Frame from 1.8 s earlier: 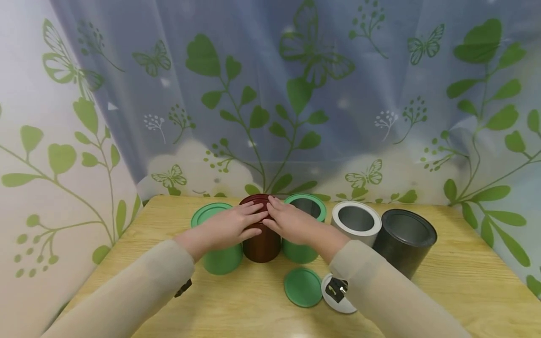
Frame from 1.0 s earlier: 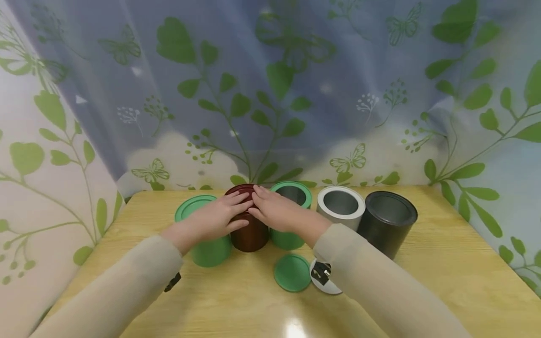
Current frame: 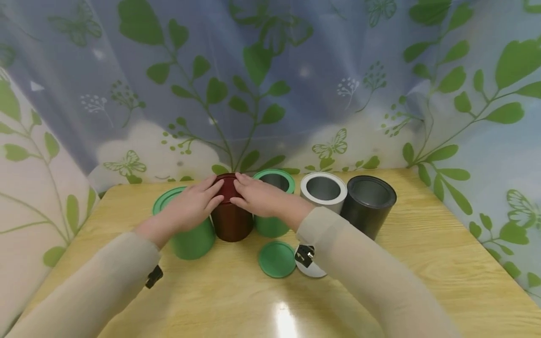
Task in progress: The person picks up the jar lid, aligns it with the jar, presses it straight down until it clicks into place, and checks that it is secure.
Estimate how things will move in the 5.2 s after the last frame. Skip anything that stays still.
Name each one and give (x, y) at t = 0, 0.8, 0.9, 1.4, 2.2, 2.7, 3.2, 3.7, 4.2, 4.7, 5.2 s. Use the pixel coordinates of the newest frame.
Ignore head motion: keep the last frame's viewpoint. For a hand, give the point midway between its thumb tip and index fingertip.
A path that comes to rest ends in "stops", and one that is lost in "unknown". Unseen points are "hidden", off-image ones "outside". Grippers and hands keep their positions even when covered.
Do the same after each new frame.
left hand: (226, 188) (226, 188) (225, 188) (228, 189) (229, 189) (224, 196) (227, 197) (225, 197) (225, 198) (231, 197) (234, 197)

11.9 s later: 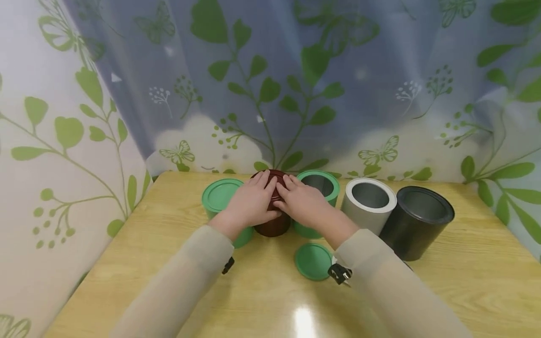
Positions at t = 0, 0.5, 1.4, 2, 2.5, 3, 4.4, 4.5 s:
left hand: (278, 194) (278, 193) (272, 195) (282, 216) (295, 238) (304, 257) stops

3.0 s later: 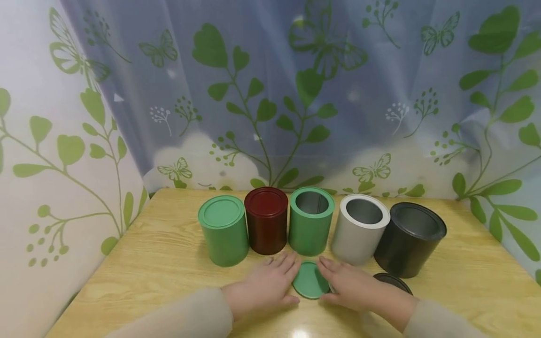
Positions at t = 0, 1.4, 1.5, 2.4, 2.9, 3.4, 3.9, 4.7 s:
green jar lid: (310, 280) (304, 271) (303, 271) (306, 260) (309, 253) (312, 234) (314, 219) (313, 204)
left hand: (300, 273) (303, 273) (304, 272) (307, 262) (308, 255) (310, 236) (312, 222) (309, 209)
right hand: (315, 274) (305, 271) (305, 271) (310, 260) (314, 256) (318, 237) (319, 224) (316, 210)

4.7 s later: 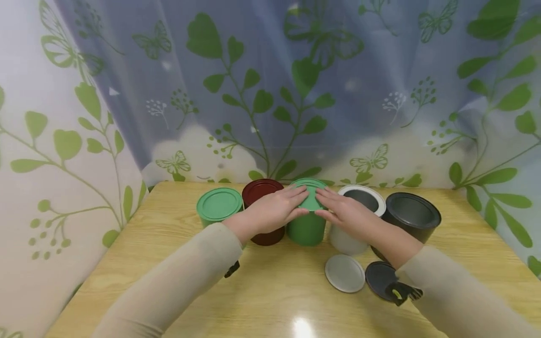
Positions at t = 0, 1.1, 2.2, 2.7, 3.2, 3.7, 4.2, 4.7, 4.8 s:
right hand: (313, 202) (314, 196) (308, 193) stops

